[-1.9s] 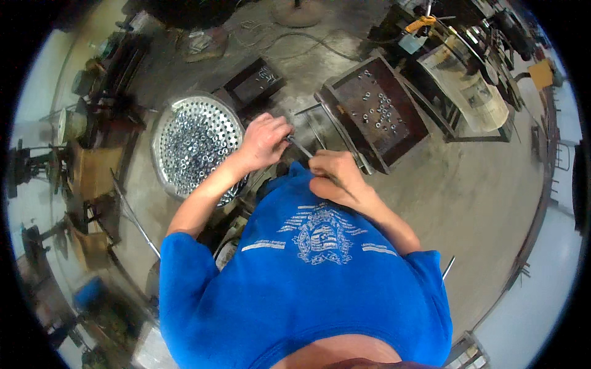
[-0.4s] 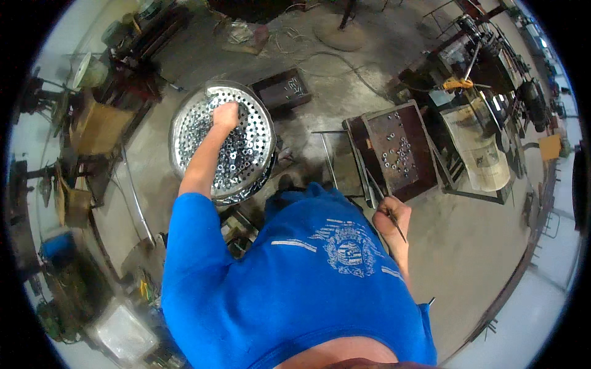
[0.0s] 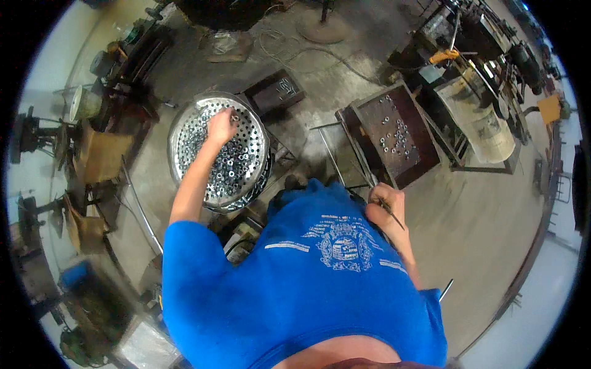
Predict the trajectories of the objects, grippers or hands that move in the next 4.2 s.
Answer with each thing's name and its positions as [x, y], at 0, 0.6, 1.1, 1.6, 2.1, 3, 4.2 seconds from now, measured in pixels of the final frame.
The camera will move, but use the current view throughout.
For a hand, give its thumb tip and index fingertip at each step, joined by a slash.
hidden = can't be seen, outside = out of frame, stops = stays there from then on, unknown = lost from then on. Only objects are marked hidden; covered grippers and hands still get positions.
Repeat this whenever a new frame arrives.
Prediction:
long thin metal file: [377, 188] [346, 186] [383, 184] [397, 189] [381, 186] [361, 186] [412, 169]
small silver nut: [234, 117] [297, 153] [358, 146] hidden hidden hidden hidden
left hand: [236, 123]/[234, 115] [295, 157]/[302, 146] [349, 153]/[361, 146] [322, 128]/[322, 117] [235, 120]/[231, 114] [308, 148]/[313, 138] [362, 139]/[362, 135]
right hand: [368, 209]/[377, 205] [346, 208]/[354, 200] [373, 203]/[384, 200] [391, 198]/[400, 205] [377, 202]/[384, 202] [358, 209]/[372, 200] [403, 179]/[407, 179]

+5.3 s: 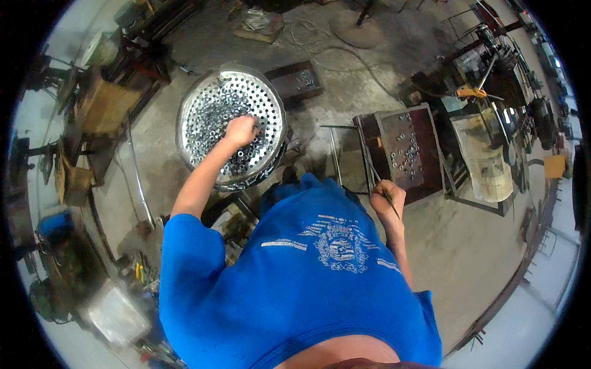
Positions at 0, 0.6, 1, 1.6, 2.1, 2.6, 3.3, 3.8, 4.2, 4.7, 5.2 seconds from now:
long thin metal file: [380, 183] [371, 192] [375, 193] [360, 193] [426, 213] [401, 204] [383, 206] [385, 203] [376, 196] [364, 192] [422, 218]
small silver nut: hidden hidden [280, 127] [325, 157] hidden hidden hidden hidden hidden hidden hidden
small silver nut: hidden hidden hidden hidden hidden hidden hidden hidden [310, 141] [335, 164] hidden
left hand: [255, 132]/[254, 126] [260, 134]/[255, 129] [278, 132]/[281, 124] [322, 162]/[330, 153] [396, 162]/[404, 151] [267, 122]/[266, 116] [244, 106]/[239, 102] [247, 105]/[244, 99] [307, 145]/[309, 135] [334, 170]/[343, 165] [404, 166]/[413, 153]
right hand: [374, 196]/[379, 196] [365, 206]/[371, 204] [366, 213]/[374, 209] [355, 217]/[363, 209] [414, 222]/[417, 224] [395, 215]/[399, 217] [379, 219]/[384, 219] [378, 217]/[383, 215] [368, 217]/[380, 211] [358, 213]/[367, 207] [411, 225]/[413, 226]

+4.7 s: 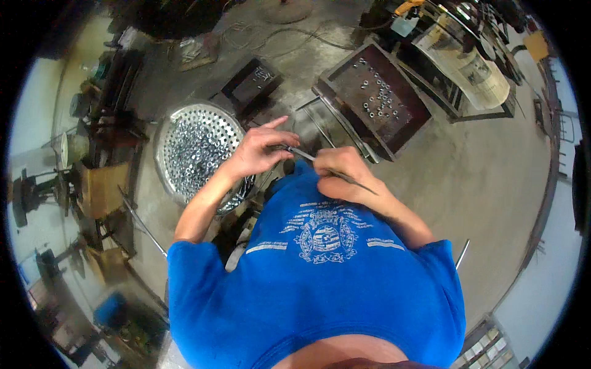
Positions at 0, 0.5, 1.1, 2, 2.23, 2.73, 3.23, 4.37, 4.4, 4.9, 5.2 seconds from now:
long thin metal file: [319, 162] [411, 157] [372, 149] [327, 165] [320, 166] [346, 141] [389, 159] [328, 160] [329, 161] [325, 157] [352, 141]
small silver nut: hidden hidden hidden [264, 132] [272, 134] [331, 120] hidden hidden hidden hidden hidden
small silver nut: hidden hidden hidden hidden hidden hidden hidden [263, 120] [266, 121] [290, 129] [332, 118]
left hand: [291, 153]/[295, 145] [371, 112]/[374, 94] [212, 137]/[209, 132] [266, 138]/[264, 127] [271, 141]/[272, 128] [326, 131]/[334, 116] [308, 114]/[306, 105] [263, 124]/[261, 114] [265, 125]/[264, 116] [290, 136]/[293, 125] [331, 125]/[336, 111]
right hand: [322, 187]/[332, 175] [402, 170]/[406, 171] [368, 163]/[379, 164] [327, 191]/[337, 179] [324, 190]/[333, 180] [340, 166]/[346, 158] [387, 174]/[391, 175] [328, 186]/[337, 176] [328, 187]/[337, 177] [325, 179]/[332, 170] [348, 164]/[355, 157]

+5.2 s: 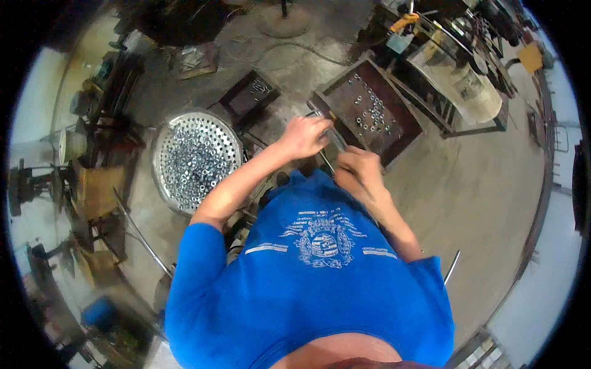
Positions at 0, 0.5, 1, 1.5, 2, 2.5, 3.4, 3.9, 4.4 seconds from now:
long thin metal file: [344, 154] [379, 173] [358, 171] [342, 170] [323, 172] [363, 167] [343, 165] [321, 174] [310, 165]
small silver nut: hidden hidden hidden [234, 121] [278, 136] [329, 131] hidden hidden hidden
small silver nut: hidden hidden hidden hidden hidden hidden hidden [251, 137] [288, 146]
left hand: [326, 139]/[331, 125] [284, 127]/[282, 118] [209, 140]/[211, 137] [232, 126]/[234, 115] [275, 141]/[280, 131] [327, 136]/[337, 129] [214, 144]/[210, 141] [252, 142]/[251, 131] [288, 153]/[291, 141]
right hand: [339, 175]/[347, 169] [373, 184]/[382, 187] [351, 186]/[364, 185] [340, 192]/[351, 186] [322, 197]/[334, 187] [356, 187]/[368, 185] [342, 185]/[352, 181] [320, 199]/[331, 190] [311, 187]/[318, 181]

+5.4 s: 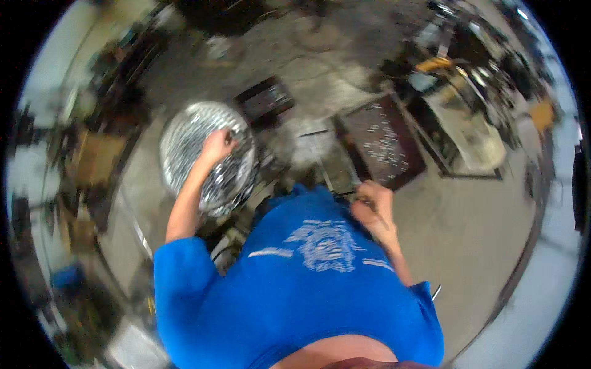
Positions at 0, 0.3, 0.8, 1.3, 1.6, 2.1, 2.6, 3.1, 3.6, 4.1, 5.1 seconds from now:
long thin metal file: [360, 191] [342, 182] [342, 190] [327, 187] [335, 170] [398, 201] [355, 186] [336, 192] [343, 189] [375, 188] [355, 187]
small silver nut: hidden hidden [237, 153] [292, 155] [328, 161] hidden hidden hidden hidden hidden hidden
small silver nut: hidden hidden hidden hidden hidden hidden hidden [279, 153] [295, 157] [346, 152] hidden
left hand: [237, 142]/[234, 133] [223, 163]/[221, 154] [241, 156]/[238, 151] [292, 161]/[295, 149] [324, 165]/[331, 154] [354, 150]/[356, 133] [220, 149]/[218, 145] [276, 158]/[280, 147] [294, 165]/[299, 157] [344, 159]/[352, 151] [228, 150]/[221, 149]
right hand: [354, 207]/[362, 203] [339, 201]/[350, 197] [336, 209]/[346, 204] [325, 209]/[333, 202] [328, 190]/[335, 183] [391, 210]/[395, 213] [350, 204]/[361, 202] [334, 216]/[346, 208] [342, 213]/[351, 206] [370, 204]/[378, 204] [351, 205]/[360, 203]

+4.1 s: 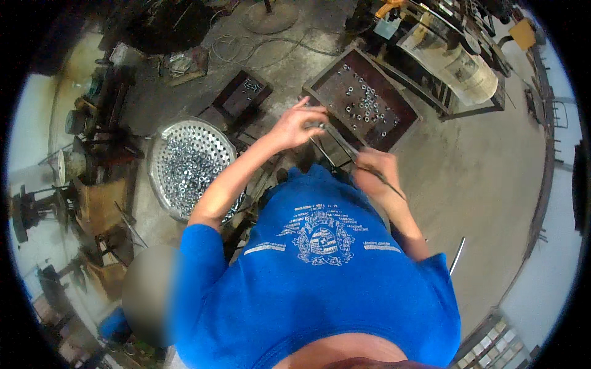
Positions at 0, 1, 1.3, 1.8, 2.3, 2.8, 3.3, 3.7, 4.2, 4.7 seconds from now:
long thin metal file: [357, 157] [337, 161] [313, 172] [308, 169] [324, 154] [382, 164] [350, 160] [350, 165] [304, 170] [315, 173]
small silver nut: hidden hidden [231, 152] [268, 147] [313, 145] hidden hidden hidden hidden hidden
small silver nut: hidden hidden hidden hidden hidden hidden hidden hidden [254, 147] [268, 152]
left hand: [322, 134]/[328, 123] [213, 157]/[207, 158] [241, 154]/[238, 153] [269, 152]/[268, 140] [313, 151]/[317, 140] [329, 121]/[325, 108] [215, 156]/[213, 153] [214, 159]/[214, 156] [255, 154]/[253, 144] [271, 158]/[276, 149]
right hand: [355, 176]/[365, 173] [337, 181]/[347, 176] [316, 194]/[325, 184] [313, 192]/[320, 184] [328, 176]/[338, 168] [379, 176]/[384, 177] [351, 177]/[359, 173] [350, 183]/[359, 180] [311, 195]/[319, 185] [319, 196]/[328, 187]

